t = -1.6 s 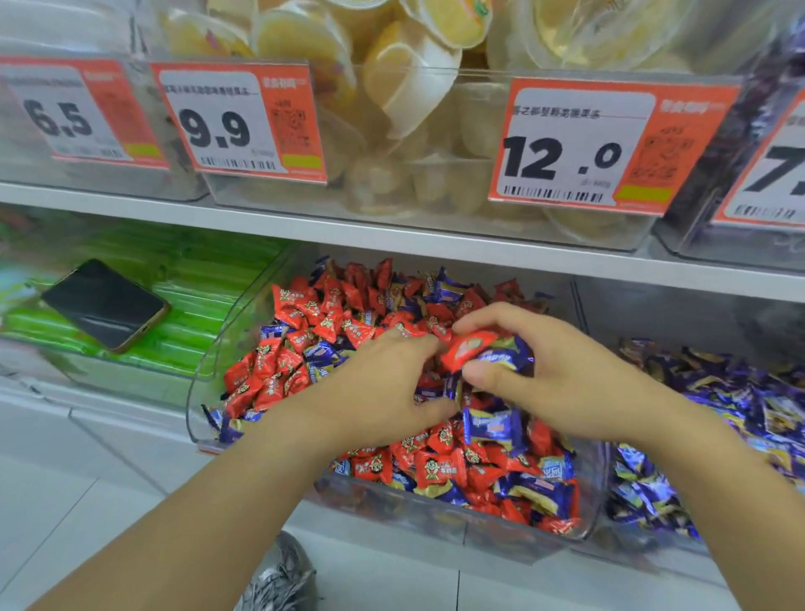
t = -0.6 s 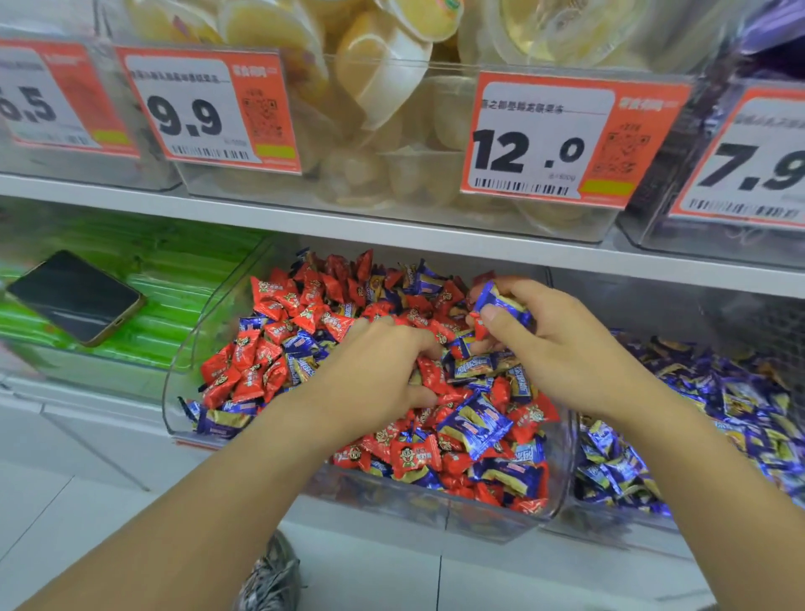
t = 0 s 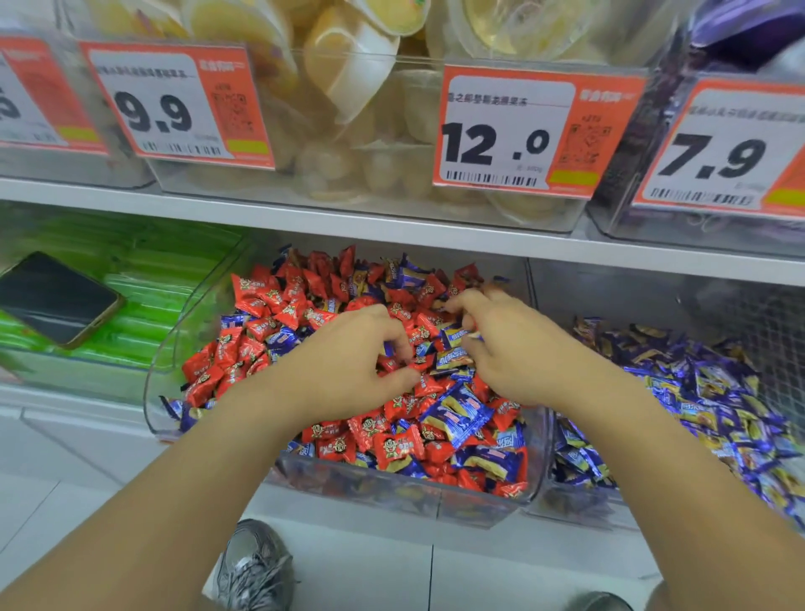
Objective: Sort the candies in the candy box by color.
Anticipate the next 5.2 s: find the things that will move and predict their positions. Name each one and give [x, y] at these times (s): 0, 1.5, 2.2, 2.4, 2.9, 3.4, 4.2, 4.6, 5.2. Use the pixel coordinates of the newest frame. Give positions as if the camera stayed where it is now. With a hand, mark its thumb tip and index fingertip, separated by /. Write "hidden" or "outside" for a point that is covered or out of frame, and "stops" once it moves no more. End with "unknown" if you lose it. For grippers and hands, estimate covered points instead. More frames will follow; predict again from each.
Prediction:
bunch of blue-wrapped candies: hidden [428, 339] [462, 300] [478, 298] [576, 332] [597, 346] [467, 302] [499, 321] [684, 360]
bunch of blue-wrapped candies: hidden [328, 323] [353, 338] [344, 300] [542, 318] [570, 305] [376, 309] [436, 285] [646, 356]
left hand: [419, 371]/[413, 362] [332, 334]/[337, 317] [360, 337]/[367, 320] [346, 283]/[350, 269] [546, 284]/[548, 290] [604, 326]/[585, 296] [395, 317]/[375, 300] [456, 279]/[442, 302] [656, 376]/[686, 320]
right hand: [461, 337]/[447, 308] [409, 353]/[416, 331] [442, 284]/[478, 317] [457, 277]/[453, 305] [578, 292]/[528, 309] [598, 286]/[535, 311] [441, 304]/[441, 280] [482, 300]/[471, 278] [667, 324]/[645, 314]

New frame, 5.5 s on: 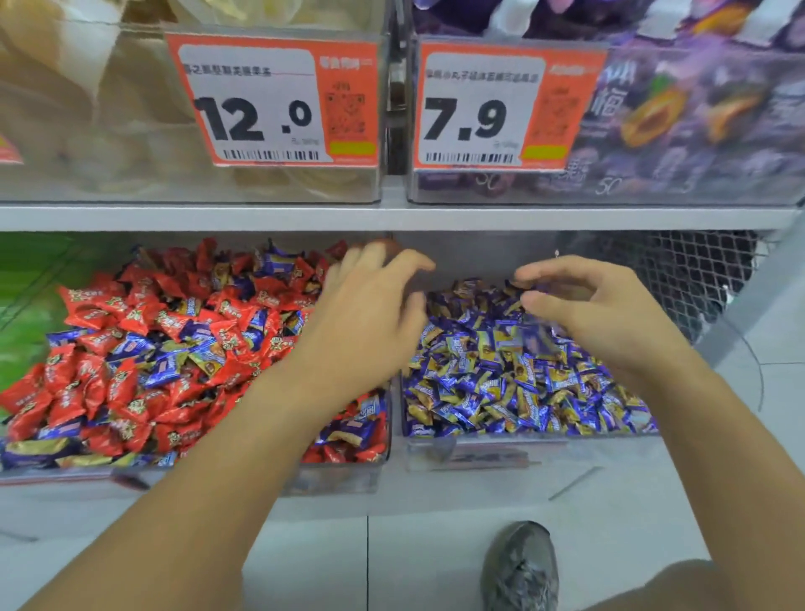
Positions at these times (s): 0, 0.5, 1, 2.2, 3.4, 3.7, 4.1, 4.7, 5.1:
bunch of blue-wrapped candies: hidden hidden [338, 322] [339, 262] [371, 250] [382, 265] [417, 274] [430, 300] [416, 289]
bunch of blue-wrapped candies: hidden hidden hidden hidden [279, 298] [339, 320] [322, 299] [365, 335] [320, 320]
left hand: [419, 294]/[428, 259] [297, 360]/[304, 329] [258, 375]/[269, 319] [262, 328]/[274, 330] [294, 306]/[295, 289] [353, 327]/[354, 316] [348, 283]/[316, 314] [378, 349]/[384, 310] [338, 328]/[341, 305]
right hand: [523, 301]/[514, 280] [322, 327]/[322, 305] [333, 351]/[316, 304] [317, 279]/[338, 266] [341, 254]/[372, 288] [334, 254]/[384, 314] [380, 271]/[384, 294] [391, 304]/[388, 297] [376, 292]/[366, 280]

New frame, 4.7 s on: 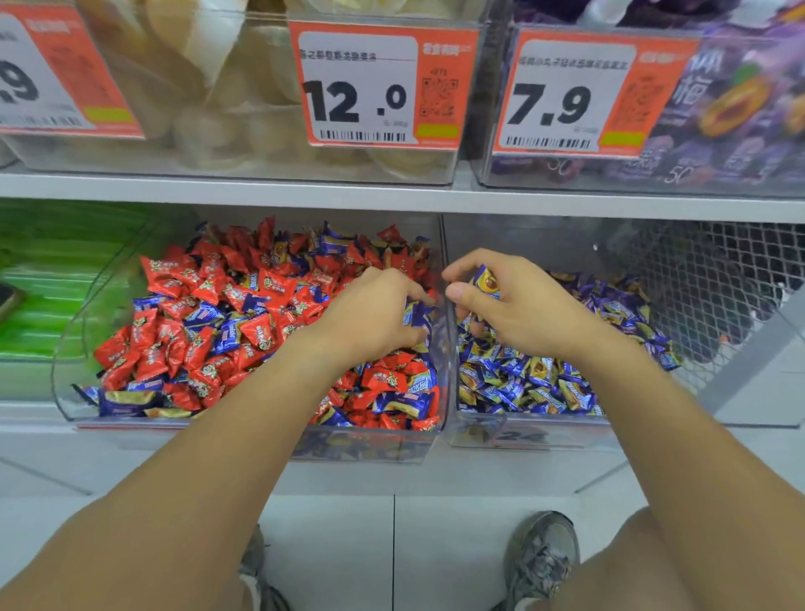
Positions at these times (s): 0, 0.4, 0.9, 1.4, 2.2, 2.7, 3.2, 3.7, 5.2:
bunch of blue-wrapped candies: [485, 282] [475, 271] [456, 277] [530, 306] hidden hidden hidden hidden hidden
bunch of blue-wrapped candies: [416, 315] [380, 297] [385, 278] [470, 290] hidden hidden hidden hidden hidden
left hand: [429, 329]/[435, 292] [398, 306]/[400, 284] [409, 301]/[408, 278] [496, 289]/[510, 281] [502, 321]/[502, 305] [368, 375]/[385, 338] [357, 362]/[369, 326] [379, 411]/[377, 339] [318, 308]/[314, 286]
right hand: [449, 285]/[444, 278] [437, 272]/[426, 261] [418, 280]/[402, 258] [496, 248]/[476, 263] [561, 302]/[550, 288] [381, 390]/[372, 328] [379, 364]/[372, 299] [388, 408]/[383, 361] [359, 291]/[363, 279]

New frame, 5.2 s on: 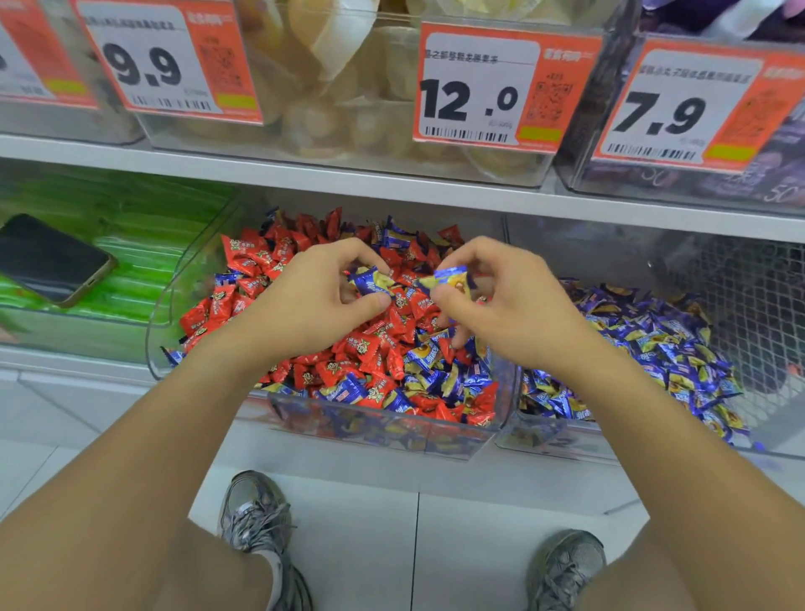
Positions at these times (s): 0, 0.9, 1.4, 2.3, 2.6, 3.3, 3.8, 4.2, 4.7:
bunch of blue-wrapped candies: [448, 281] [444, 317] [414, 378] hidden hidden hidden hidden hidden hidden
bunch of blue-wrapped candies: [371, 282] [340, 365] [349, 328] hidden hidden hidden hidden hidden hidden
left hand: [390, 297]/[388, 276] [369, 397]/[365, 384] [378, 312]/[363, 329] [586, 251]/[586, 244] [402, 284]/[401, 293] [275, 330]/[253, 275] [319, 318]/[297, 277] [317, 316]/[336, 273] [279, 376]/[269, 300]
right hand: [435, 283]/[439, 273] [408, 337]/[416, 322] [390, 401]/[399, 394] [624, 281]/[623, 281] [540, 288]/[536, 301] [288, 328]/[278, 273] [373, 315]/[366, 272] [302, 343]/[303, 279] [285, 369]/[262, 310]

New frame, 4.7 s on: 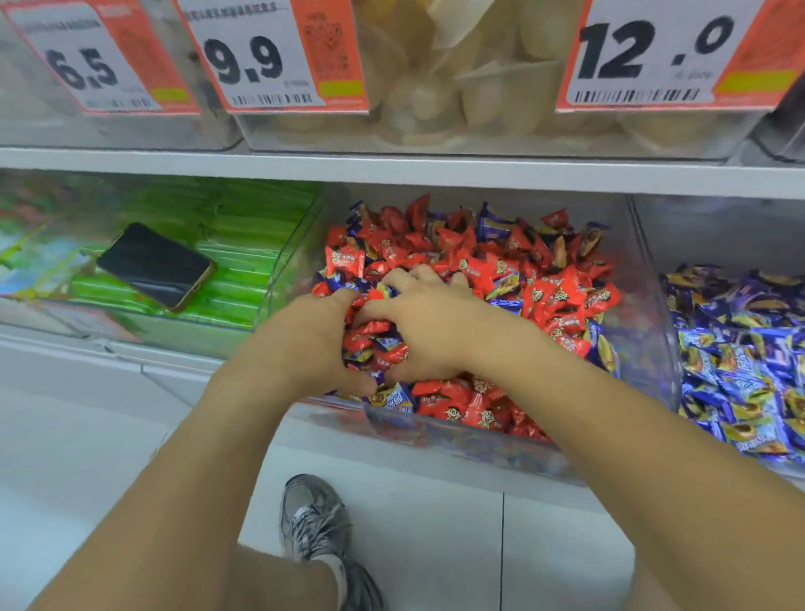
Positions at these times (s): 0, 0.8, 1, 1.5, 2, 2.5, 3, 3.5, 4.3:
bunch of blue-wrapped candies: hidden hidden hidden hidden [502, 263] [507, 307] [523, 259] [500, 269] [538, 274]
bunch of blue-wrapped candies: hidden hidden hidden hidden hidden [393, 359] [386, 301] [397, 313] [398, 365]
left hand: [377, 386]/[361, 303] [424, 289]/[424, 258] [392, 273]/[403, 270] [414, 362]/[416, 307] [409, 380]/[403, 331] [402, 373]/[392, 356] [394, 304]/[365, 305] [427, 337]/[411, 291] [407, 377]/[424, 345]
right hand: [381, 377]/[354, 313] [481, 298]/[519, 199] [488, 309]/[497, 220] [460, 363]/[445, 322] [482, 263]/[489, 250] [460, 342]/[467, 314] [513, 238]/[515, 248] [474, 271]/[471, 273] [506, 283]/[495, 251]

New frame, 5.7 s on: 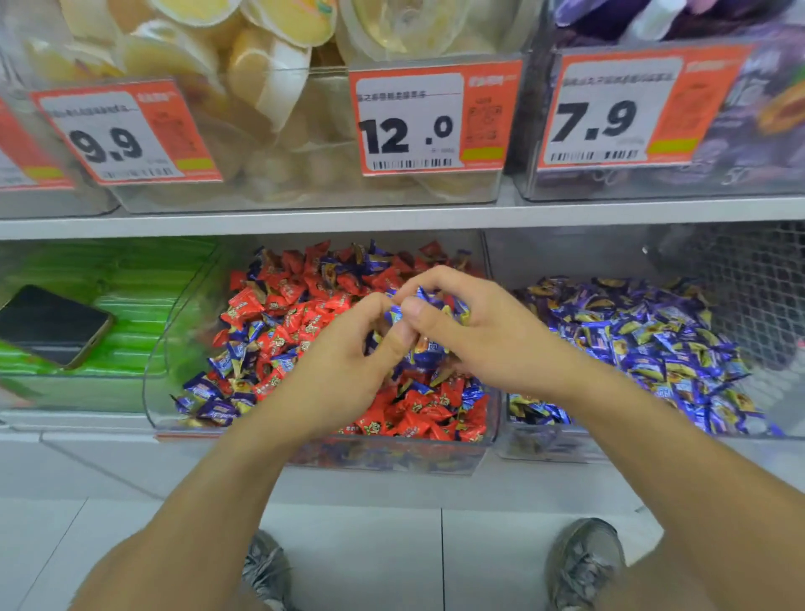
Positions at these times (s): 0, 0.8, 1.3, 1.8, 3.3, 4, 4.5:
blue-wrapped candy: hidden hidden hidden hidden hidden [360, 312] [329, 301]
left hand: [416, 319]/[412, 332] [502, 324]/[497, 284] [395, 358]/[390, 344] [440, 378]/[437, 328] [386, 355]/[386, 305] [376, 325]/[348, 326] [360, 296]/[358, 298]
right hand: [402, 298]/[394, 305] [586, 286]/[567, 300] [417, 320]/[413, 306] [601, 337]/[600, 330] [394, 339]/[407, 333] [410, 333]/[404, 308] [403, 336]/[407, 335]

